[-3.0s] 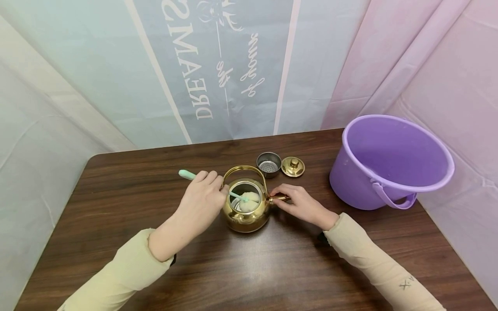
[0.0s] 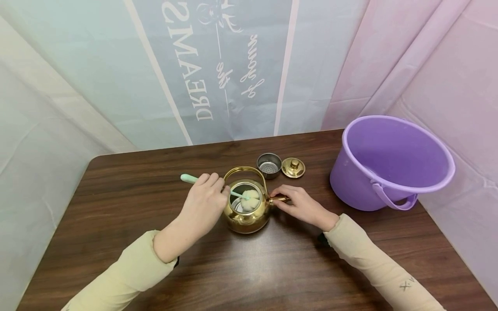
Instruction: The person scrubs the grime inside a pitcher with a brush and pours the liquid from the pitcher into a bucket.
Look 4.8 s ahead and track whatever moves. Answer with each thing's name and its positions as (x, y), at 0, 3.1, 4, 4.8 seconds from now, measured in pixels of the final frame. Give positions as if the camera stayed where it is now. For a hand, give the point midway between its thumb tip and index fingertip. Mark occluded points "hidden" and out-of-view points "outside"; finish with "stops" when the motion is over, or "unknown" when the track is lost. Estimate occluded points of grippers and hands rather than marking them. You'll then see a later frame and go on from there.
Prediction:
mint green sponge-head brush: (235, 194) (225, 199) (234, 197) (233, 189)
left hand: (226, 189) (210, 197) (224, 192) (222, 185)

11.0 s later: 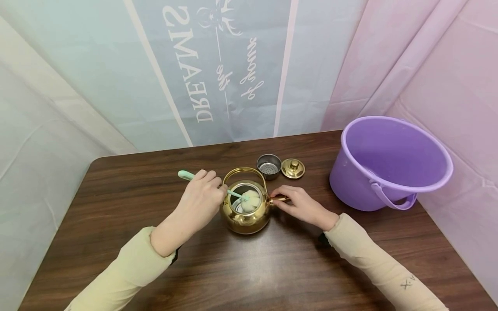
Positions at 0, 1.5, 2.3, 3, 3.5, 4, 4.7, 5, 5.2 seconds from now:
left hand: (222, 188) (217, 189) (215, 193) (214, 195) (216, 191) (219, 188) (224, 189) stops

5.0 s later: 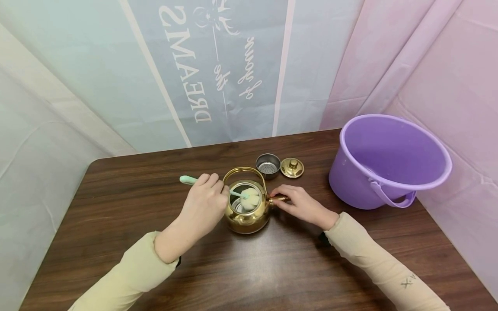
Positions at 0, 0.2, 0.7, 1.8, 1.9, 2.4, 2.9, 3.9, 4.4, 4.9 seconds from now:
left hand: (222, 191) (222, 193) (220, 194) (217, 196) (218, 197) (220, 196) (221, 191) (222, 187) (214, 192) (212, 196)

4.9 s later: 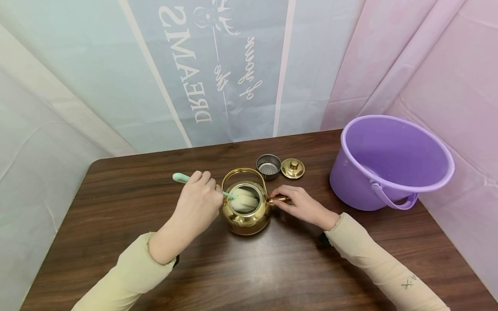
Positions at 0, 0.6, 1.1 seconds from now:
left hand: (211, 197) (214, 192) (220, 189)

